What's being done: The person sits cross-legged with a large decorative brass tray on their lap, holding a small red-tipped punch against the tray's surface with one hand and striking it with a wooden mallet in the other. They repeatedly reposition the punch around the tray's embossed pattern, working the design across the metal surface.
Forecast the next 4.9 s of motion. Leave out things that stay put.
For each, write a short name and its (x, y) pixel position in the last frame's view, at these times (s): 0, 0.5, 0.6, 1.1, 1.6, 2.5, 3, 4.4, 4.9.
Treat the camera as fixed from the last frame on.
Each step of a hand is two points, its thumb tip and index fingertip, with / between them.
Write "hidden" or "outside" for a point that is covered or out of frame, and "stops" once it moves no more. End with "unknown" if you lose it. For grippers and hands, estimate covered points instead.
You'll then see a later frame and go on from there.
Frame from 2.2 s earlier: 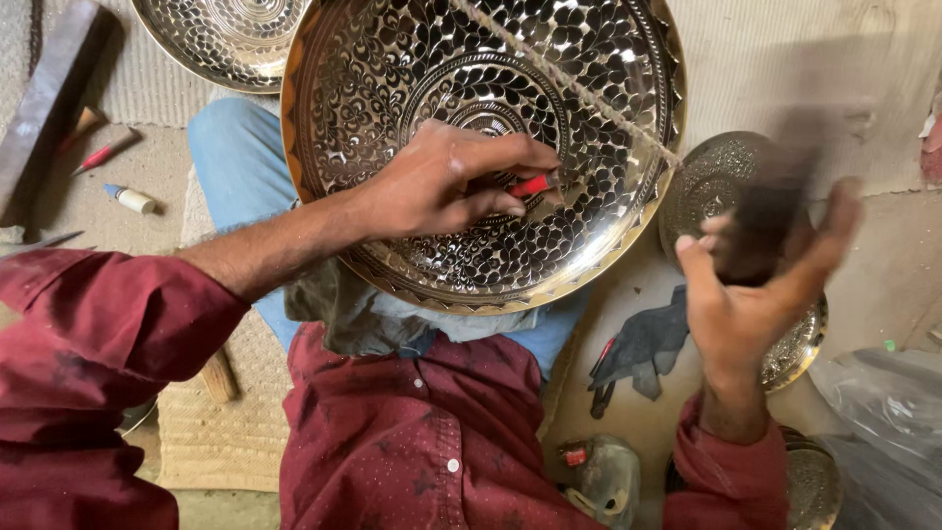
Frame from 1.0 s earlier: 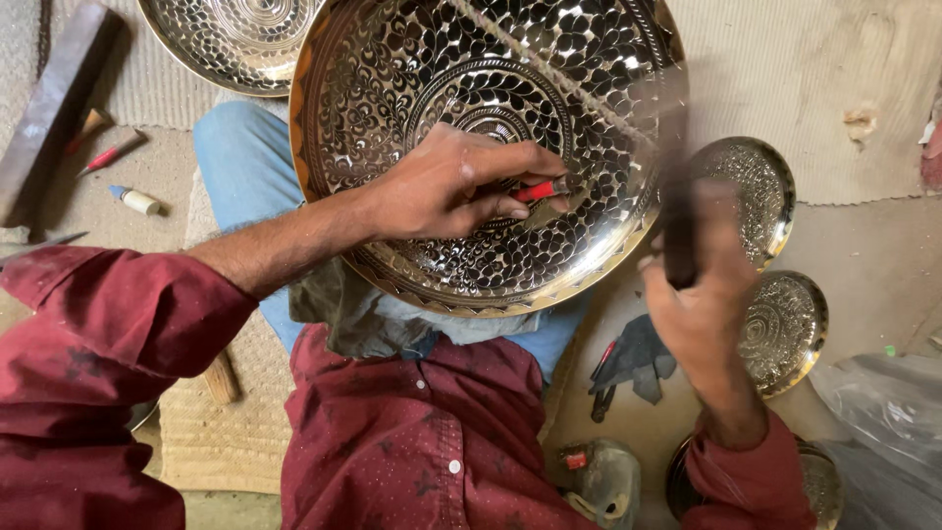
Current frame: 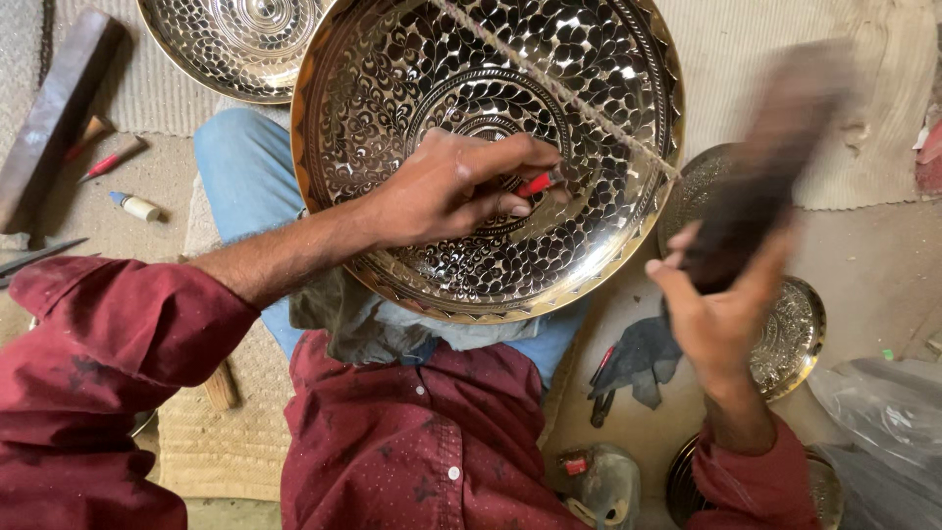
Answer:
small red metal punch: (536, 184) (534, 192) (534, 194) (532, 203) (563, 195) (571, 205) (572, 209) (575, 209) (579, 152)
dark wooden mallet stick: (758, 177) (729, 284) (719, 307) (675, 330) (727, 299) (735, 257) (671, 235) (698, 233) (706, 236)
left hand: (545, 210)/(573, 153) (430, 417)/(482, 370) outside/(462, 518) (537, 236)/(569, 205) (566, 224)/(612, 179) (569, 229)/(616, 193) (573, 235)/(620, 199) (589, 233)/(633, 199) (592, 171)/(634, 139)
right hand: (658, 254)/(741, 192) (628, 287)/(728, 257) (608, 297)/(715, 275) (576, 298)/(666, 280) (606, 313)/(678, 287) (636, 298)/(712, 256) (645, 279)/(728, 230) (661, 271)/(704, 229) (641, 269)/(724, 228)

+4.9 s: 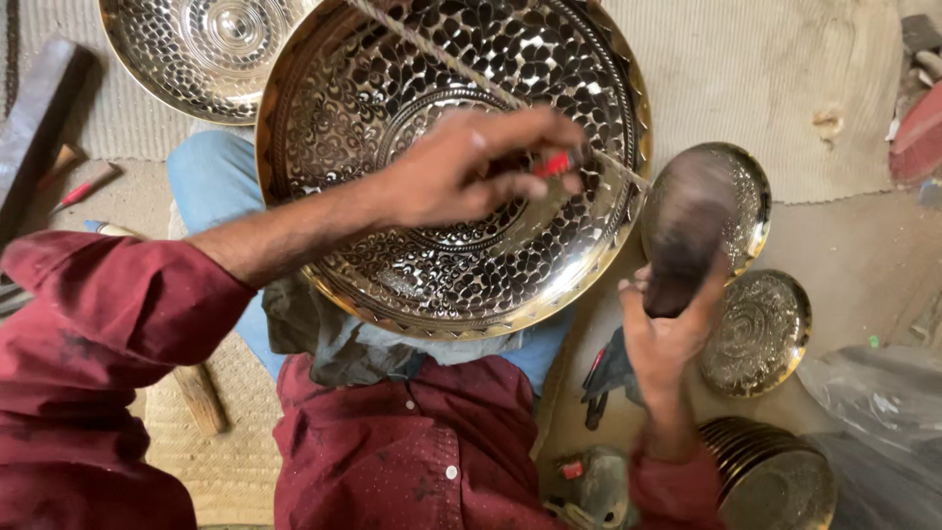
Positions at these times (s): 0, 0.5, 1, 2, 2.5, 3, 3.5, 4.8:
small red metal punch: (555, 165) (566, 201) (566, 201) (568, 205) (568, 206) (575, 191) (566, 171) (566, 182)
dark wooden mallet stick: (687, 238) (710, 291) (686, 255) (774, 202) (643, 214) (720, 218) (705, 197) (724, 180)
left hand: (570, 184)/(608, 151) (564, 227)/(613, 180) (565, 230)/(614, 184) (567, 227)/(618, 187) (571, 229)/(635, 176) (583, 201)/(636, 173) (582, 196)/(619, 142) (564, 206)/(609, 155)
right hand: (626, 273)/(704, 230) (600, 298)/(680, 278) (659, 299)/(787, 279) (653, 272)/(718, 220) (659, 274)/(709, 214) (670, 275)/(745, 226) (670, 261)/(752, 212) (665, 252)/(748, 179)

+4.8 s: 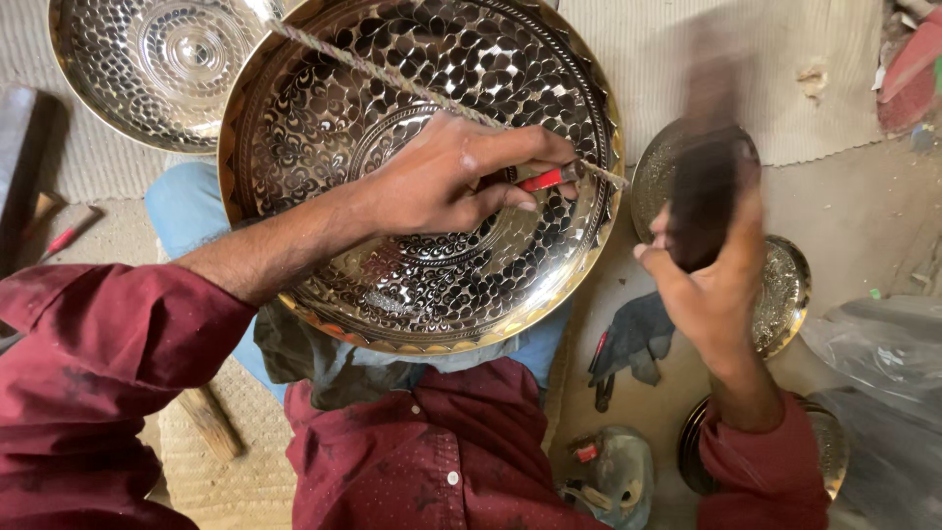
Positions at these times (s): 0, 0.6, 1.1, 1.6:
small red metal punch: (546, 180) (546, 179) (547, 177) (542, 156)
dark wooden mallet stick: (706, 159) (665, 160) (649, 168) (670, 140)
left hand: (548, 203)/(586, 149) (551, 204)/(587, 150) (557, 200)/(596, 143) (561, 171)/(593, 117)
right hand: (655, 234)/(729, 158) (667, 234)/(710, 155) (670, 234)/(722, 158) (667, 219)/(741, 149)

